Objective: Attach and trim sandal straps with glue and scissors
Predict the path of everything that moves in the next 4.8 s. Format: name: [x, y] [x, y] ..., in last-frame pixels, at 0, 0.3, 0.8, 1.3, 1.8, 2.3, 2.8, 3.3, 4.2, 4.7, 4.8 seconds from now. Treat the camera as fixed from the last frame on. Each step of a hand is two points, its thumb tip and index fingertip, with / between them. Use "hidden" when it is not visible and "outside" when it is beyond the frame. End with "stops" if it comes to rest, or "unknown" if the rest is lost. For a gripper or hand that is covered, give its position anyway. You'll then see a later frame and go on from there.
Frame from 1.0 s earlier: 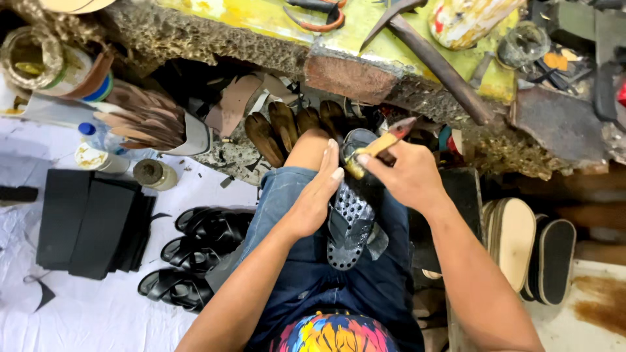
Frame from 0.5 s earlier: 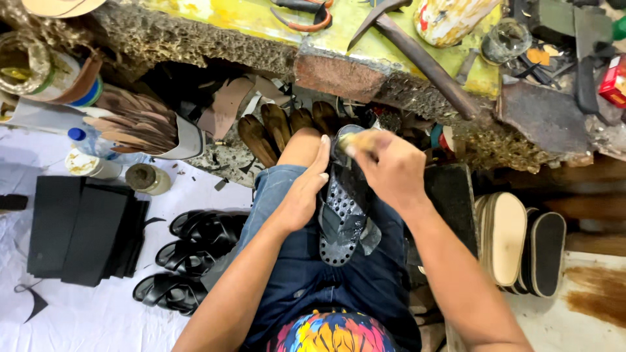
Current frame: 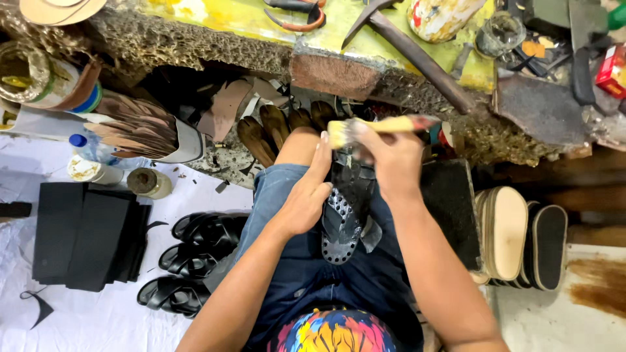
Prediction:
black strapped sandal with perforated sole: [345, 200] [348, 201] [350, 199] [370, 182] [373, 170] [346, 171] [330, 168] [332, 167] [337, 168] stops
wooden glue brush with red tip: [379, 127] [378, 122] [371, 122] [588, 1] outside [406, 134] [343, 130] [347, 138] [396, 117] [382, 110] [391, 121]
left hand: [329, 182]/[332, 136] [330, 183]/[334, 137] [328, 181]/[334, 139] [360, 235]/[336, 179] [339, 195]/[336, 122] [297, 102]/[333, 109] [290, 92]/[328, 110] [285, 92]/[325, 110] [290, 99]/[320, 106] [287, 101]/[316, 101] [287, 104]/[314, 104]
right hand: [354, 129]/[364, 130] [352, 121]/[358, 124] [360, 133]/[375, 131] [539, 3]/outside outside [380, 150]/[381, 132] [331, 139]/[338, 137] [329, 149]/[330, 137] [373, 120]/[384, 122] [356, 118]/[367, 119] [366, 125]/[377, 125]

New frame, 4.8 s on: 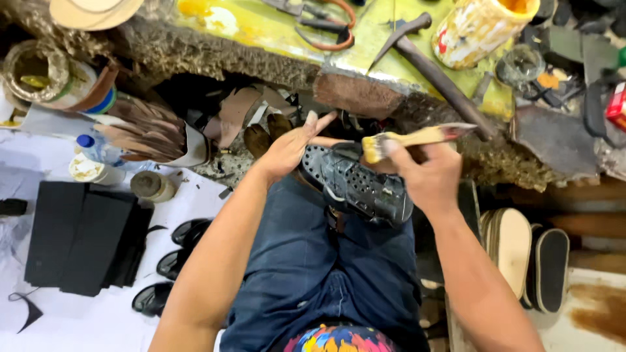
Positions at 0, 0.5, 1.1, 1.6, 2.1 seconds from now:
black strapped sandal with perforated sole: [356, 183] [359, 187] [359, 201] [340, 217] [322, 198]
wooden glue brush with red tip: [416, 139] [418, 145] [558, 77] outside outside
left hand: [311, 117]/[335, 117] [315, 119]/[336, 117] [304, 150]/[327, 124] [362, 164]/[357, 161] [308, 152]/[324, 159]
right hand: [390, 142]/[400, 142] [398, 154]/[411, 159] [510, 71]/[519, 62] outside unknown

